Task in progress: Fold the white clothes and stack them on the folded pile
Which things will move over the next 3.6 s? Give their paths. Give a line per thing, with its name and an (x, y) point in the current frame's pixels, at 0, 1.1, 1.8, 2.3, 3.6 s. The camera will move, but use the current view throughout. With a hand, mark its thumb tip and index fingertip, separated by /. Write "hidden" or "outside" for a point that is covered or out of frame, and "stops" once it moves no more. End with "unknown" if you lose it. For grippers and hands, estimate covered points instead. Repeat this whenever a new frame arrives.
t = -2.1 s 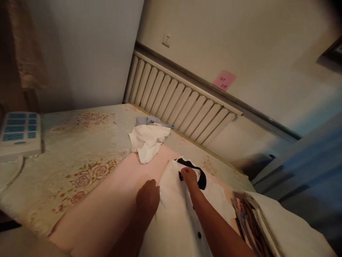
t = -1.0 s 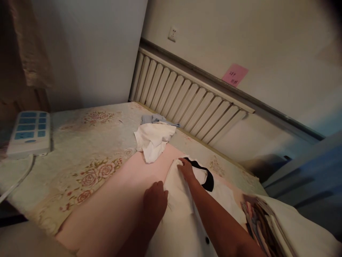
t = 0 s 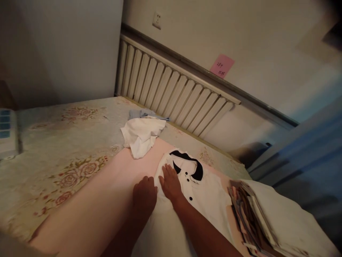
white blouse with black collar and buttons: (188, 214) (183, 209) (182, 213) (188, 215) (186, 225)
left hand: (153, 187)/(152, 185) (154, 191)/(153, 187) (148, 189)/(147, 188) (134, 211)/(134, 207) (104, 237)/(107, 228)
right hand: (161, 177)/(162, 167) (159, 162)/(158, 163) (186, 180)/(183, 170) outside outside

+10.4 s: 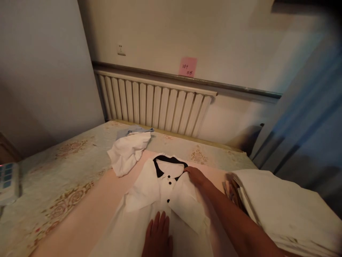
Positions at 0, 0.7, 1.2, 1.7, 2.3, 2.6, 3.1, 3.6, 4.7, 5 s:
white blouse with black collar and buttons: (163, 221) (163, 223) (164, 224) (163, 228) (164, 228) (164, 228) (163, 229) (164, 230) (164, 225) (164, 224)
right hand: (189, 172)/(183, 170) (197, 171)/(193, 167) (182, 192)/(184, 181) (185, 210)/(183, 197) (188, 214)/(185, 213) (189, 217)/(184, 214) (199, 199)/(193, 197) (186, 195)/(184, 191) (201, 201)/(201, 204) (198, 184)/(196, 180)

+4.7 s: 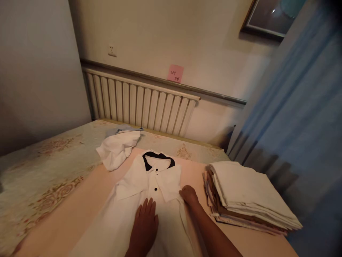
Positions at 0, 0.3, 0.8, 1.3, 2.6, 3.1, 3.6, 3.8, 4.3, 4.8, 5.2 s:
white blouse with black collar and buttons: (151, 211) (151, 210) (150, 213) (150, 213) (150, 213) (150, 216) (149, 217) (149, 218) (150, 220) (148, 222) (148, 223)
left hand: (153, 215)/(156, 203) (153, 215)/(156, 203) (153, 217)/(156, 203) (154, 215)/(156, 203) outside outside outside outside outside outside (144, 254)/(148, 240)
right hand: (183, 189)/(183, 192) (181, 175)/(180, 172) (172, 179)/(175, 172) (185, 203)/(185, 193) (200, 248)/(197, 236) (199, 247)/(197, 236) outside outside outside outside outside

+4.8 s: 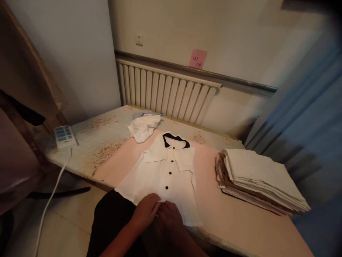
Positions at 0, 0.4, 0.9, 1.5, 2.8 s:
left hand: (160, 202)/(160, 206) (164, 193)/(166, 188) (150, 185)/(150, 177) (125, 178)/(124, 180) (136, 178)/(139, 177)
right hand: (157, 216)/(154, 210) (173, 202)/(168, 198) (171, 189)/(166, 181) stops

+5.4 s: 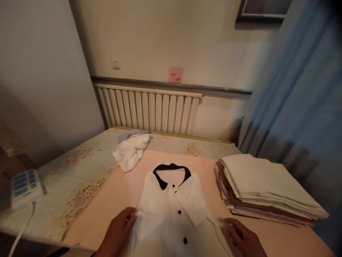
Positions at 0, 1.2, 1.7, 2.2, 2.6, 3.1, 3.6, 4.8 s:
white blouse with black collar and buttons: (176, 223) (172, 211) (172, 211) (172, 211) (173, 210) (176, 207) (175, 204) (175, 202)
left hand: (134, 215)/(136, 213) (158, 166)/(156, 165) (159, 165)/(157, 163) (157, 163)/(155, 163) (157, 166)/(158, 167) (158, 168)/(160, 168) (158, 170)/(159, 169) (159, 166)/(160, 166)
right hand: (228, 227)/(224, 222) (193, 197)/(190, 197) (193, 196)/(191, 197) (193, 196)/(190, 197) (194, 196)/(190, 197) (193, 196)/(190, 196) (192, 188)/(190, 191) (185, 169)/(185, 170)

